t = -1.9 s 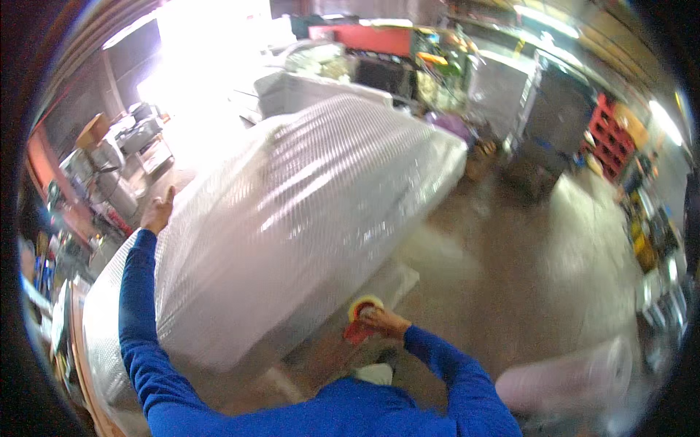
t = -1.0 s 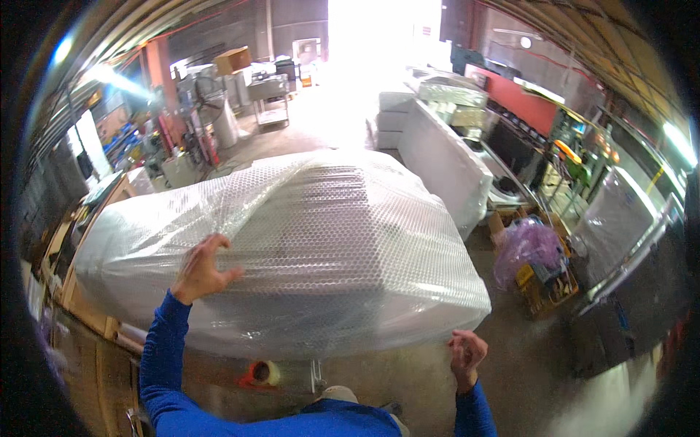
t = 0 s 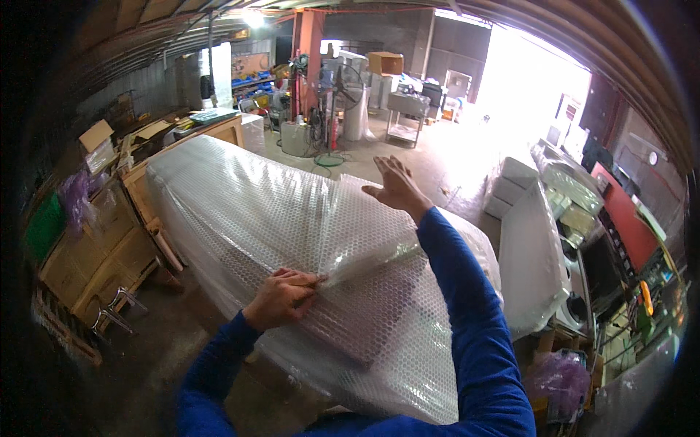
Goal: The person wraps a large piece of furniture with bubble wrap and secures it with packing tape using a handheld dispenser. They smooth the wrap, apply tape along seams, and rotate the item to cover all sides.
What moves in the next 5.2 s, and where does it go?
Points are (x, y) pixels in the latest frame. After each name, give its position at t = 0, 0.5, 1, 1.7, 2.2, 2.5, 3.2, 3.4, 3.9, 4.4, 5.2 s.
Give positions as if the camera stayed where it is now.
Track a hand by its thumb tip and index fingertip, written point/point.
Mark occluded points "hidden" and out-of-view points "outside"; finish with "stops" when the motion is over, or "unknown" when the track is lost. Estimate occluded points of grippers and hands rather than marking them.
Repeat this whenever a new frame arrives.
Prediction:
red tape dispenser with tape roll: (233, 344) (233, 344) (233, 344) (233, 344) (233, 344) (233, 344) (233, 344) (233, 344) (233, 344) (233, 344) (285, 415)
large bubble wrap sheet: (323, 268) (357, 270) (376, 299) (398, 313) (373, 302) (368, 300) (352, 290) (355, 289) (353, 285) (311, 275) (328, 269)
left hand: (311, 298)/(316, 293) (308, 299)/(310, 290) (334, 292)/(352, 260) (361, 304)/(378, 298) (362, 318)/(384, 307) (311, 290)/(323, 267) (329, 317)/(340, 296) (329, 334)/(338, 302) (400, 374)/(413, 319) (443, 363)/(445, 333) (419, 394)/(431, 344)
right hand: (367, 184)/(375, 158) (557, 186)/(554, 176) (560, 390)/(565, 384) (514, 401)/(526, 384) (591, 396)/(599, 380) (593, 393)/(601, 379) (577, 404)/(579, 393) (546, 415)/(547, 406) (543, 415)/(542, 418) outside (297, 424)/(313, 417)

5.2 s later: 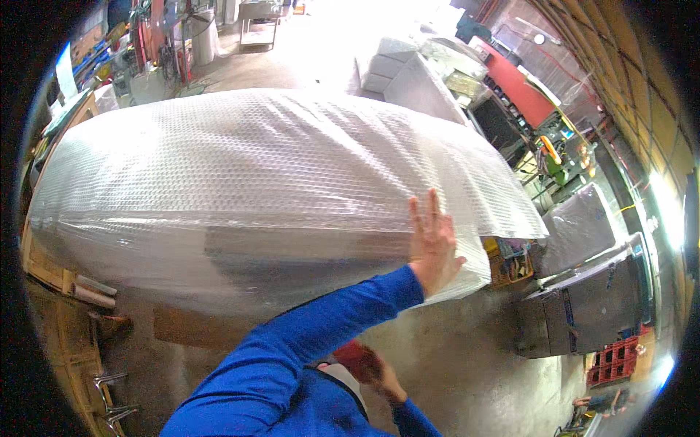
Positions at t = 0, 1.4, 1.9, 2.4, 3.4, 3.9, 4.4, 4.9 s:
red tape dispenser with tape roll: (357, 362) (450, 142) (448, 129) (473, 137) (507, 233) (487, 298) (461, 353) (352, 357)
large bubble wrap sheet: (290, 191) (345, 168) stops
left hand: (461, 261)/(448, 215) (451, 112)/(428, 145) (449, 131)/(443, 144) (405, 166)/(401, 169) (403, 215)/(421, 198) (404, 289)/(434, 262) (418, 303)/(404, 307) (359, 293)/(355, 296)
right hand: (355, 361)/(356, 345) (448, 225)/(472, 174) (448, 223)/(470, 170) (480, 240)/(471, 199) (510, 338)/(496, 302) (446, 334)/(457, 317) (430, 382)/(449, 336) (348, 390)/(378, 341)

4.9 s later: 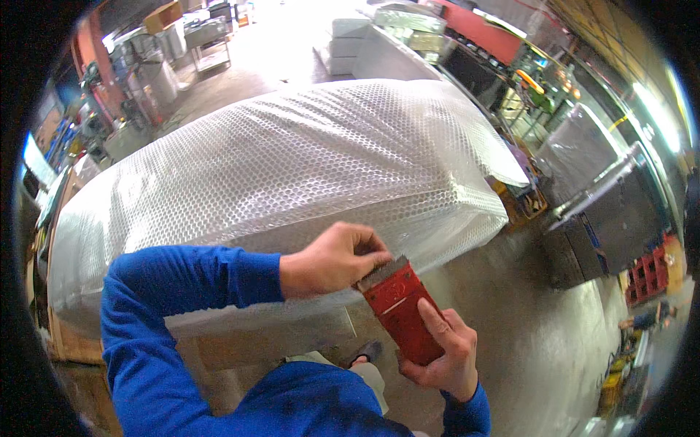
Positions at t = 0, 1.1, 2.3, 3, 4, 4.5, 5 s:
red tape dispenser with tape roll: (402, 311) (401, 339) (268, 261) (287, 285) (330, 124) (346, 143) (346, 143)
large bubble wrap sheet: (290, 191) (290, 191) (290, 191) (290, 191) (290, 191) (290, 191) (446, 143)
left hand: (390, 259)/(386, 262) (339, 272)/(357, 254) (252, 166)/(269, 196) (277, 168)/(297, 140) (307, 361)/(332, 351) (444, 289)/(461, 267) (462, 180)/(454, 126)
right hand: (406, 354)/(420, 297) (354, 325)/(384, 309) (257, 316)/(249, 233) (258, 281)/(284, 249) (340, 171)/(334, 138) (520, 193)/(532, 172) (542, 117)/(551, 109)

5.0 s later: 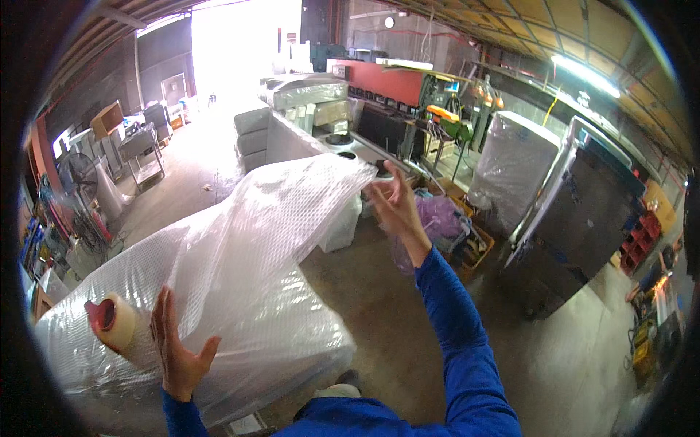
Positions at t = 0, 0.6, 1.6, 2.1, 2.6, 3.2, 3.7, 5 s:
red tape dispenser with tape roll: (112, 321) (112, 321) (112, 321) (112, 321) (112, 321) (112, 321) (112, 321) (120, 309)
large bubble wrap sheet: (213, 290) (185, 324) (197, 326) (189, 331) (192, 326) (194, 326) (208, 337) (162, 335)
left hand: (217, 338)/(170, 289) (267, 224)/(239, 201) (251, 342)/(213, 300) (202, 334)/(195, 321) (214, 348)/(175, 312) (157, 351)/(160, 338) (152, 381)/(151, 367) (354, 376)/(358, 355)
right hand: (366, 183)/(391, 158) (268, 154)/(270, 132) (374, 325)/(359, 323) (359, 283)/(367, 280) (395, 300)/(394, 294) (382, 359)/(365, 349) (364, 386)/(351, 379) (114, 338)/(109, 316)

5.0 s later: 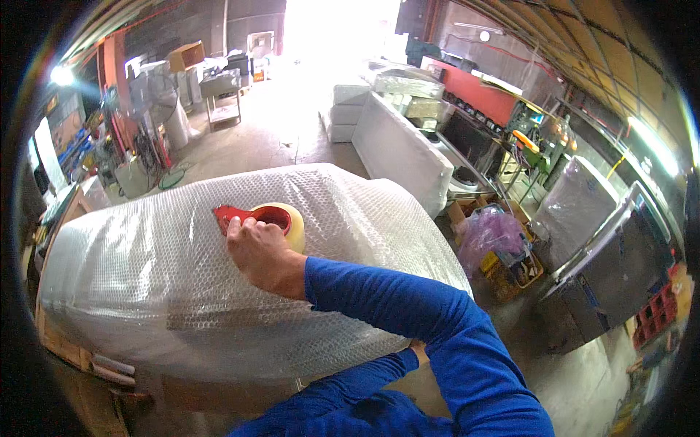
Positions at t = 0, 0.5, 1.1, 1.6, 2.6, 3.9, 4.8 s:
red tape dispenser with tape roll: (266, 224) (499, 263) (469, 326) (470, 321) (442, 360) (458, 356) (434, 327)
large bubble wrap sheet: (252, 268) (290, 272) (314, 266) stops
left hand: (441, 342)/(450, 324) (428, 340)/(443, 322) (472, 305)/(466, 292) (479, 294)/(470, 299) (450, 303)/(458, 282) (355, 303)/(364, 283) (451, 277)/(439, 291)
right hand: (241, 255)/(242, 229) (501, 287)/(521, 237) (453, 346)/(489, 319) (456, 340)/(492, 312) (439, 377)/(445, 350) (455, 370)/(471, 341) (417, 363)/(455, 322)

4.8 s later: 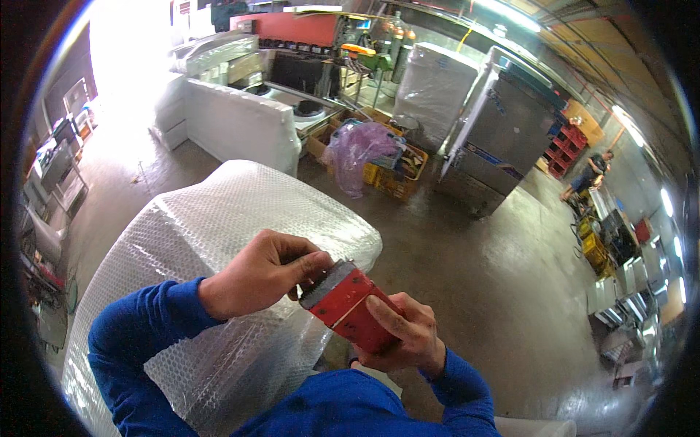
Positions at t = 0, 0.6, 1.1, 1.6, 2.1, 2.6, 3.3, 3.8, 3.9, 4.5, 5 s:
red tape dispenser with tape roll: (350, 309) (331, 338) (369, 380) (365, 389) (339, 322) (310, 325) (314, 348) (341, 365) (328, 360) (391, 309) (241, 207)
left hand: (331, 258)/(331, 272) (244, 257)/(235, 246) (232, 260)/(245, 238) (277, 391)/(268, 375) (277, 254)/(308, 280) (232, 243)/(239, 252) (249, 367)/(232, 308) (278, 377)/(278, 340) (290, 381)/(294, 352) (303, 394)/(318, 375) (400, 297)/(393, 267)
right hand: (362, 345)/(368, 295) (344, 340)/(323, 293) (379, 398)/(351, 361) (347, 406)/(344, 385) (361, 365)/(354, 299) (342, 369)/(312, 297) (342, 389)/(307, 324) (359, 396)/(344, 352) (350, 393)/(348, 363) (428, 329)/(377, 295) (282, 234)/(245, 189)

